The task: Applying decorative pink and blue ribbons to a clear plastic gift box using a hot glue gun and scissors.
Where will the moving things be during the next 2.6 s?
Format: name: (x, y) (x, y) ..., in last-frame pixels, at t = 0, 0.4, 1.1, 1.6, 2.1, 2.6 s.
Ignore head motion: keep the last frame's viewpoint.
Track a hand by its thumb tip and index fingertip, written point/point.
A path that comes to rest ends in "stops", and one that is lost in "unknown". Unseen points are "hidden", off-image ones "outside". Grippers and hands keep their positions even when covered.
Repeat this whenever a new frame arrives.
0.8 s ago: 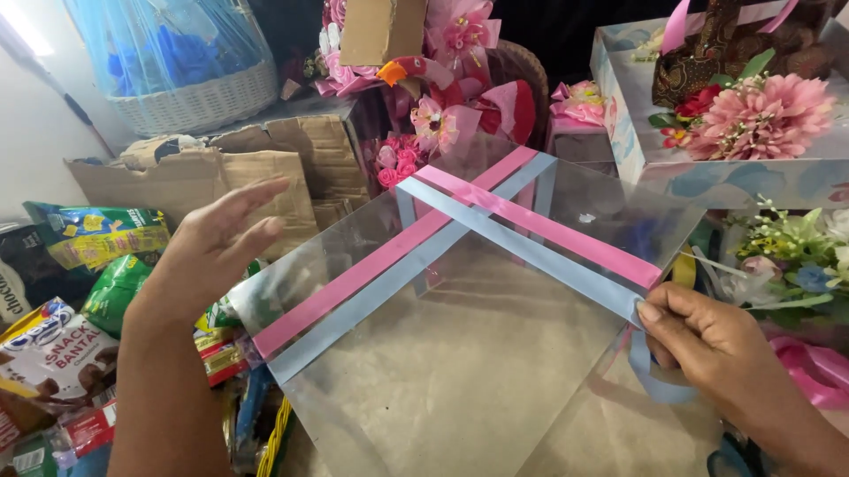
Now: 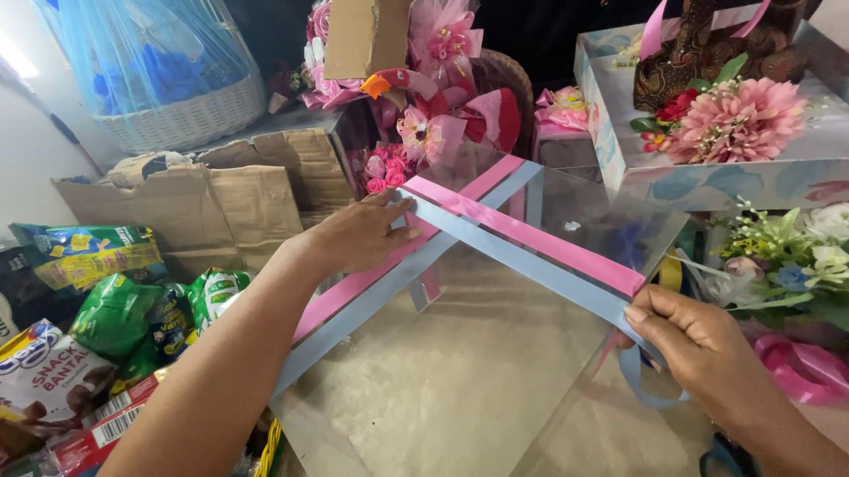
light blue satin ribbon: (537, 266) (535, 269) (537, 273) (537, 270) (547, 279) (576, 261)
left hand: (418, 227)/(414, 202) (474, 278)/(478, 245) (526, 326)/(524, 263) (528, 325)/(525, 262) (503, 298)/(493, 238) (461, 266)/(473, 244)
right hand: (630, 310)/(621, 343) (629, 311)/(629, 346) (629, 311)/(623, 347) (630, 312)/(634, 352) (655, 324)/(650, 358) (762, 316)/(732, 281)

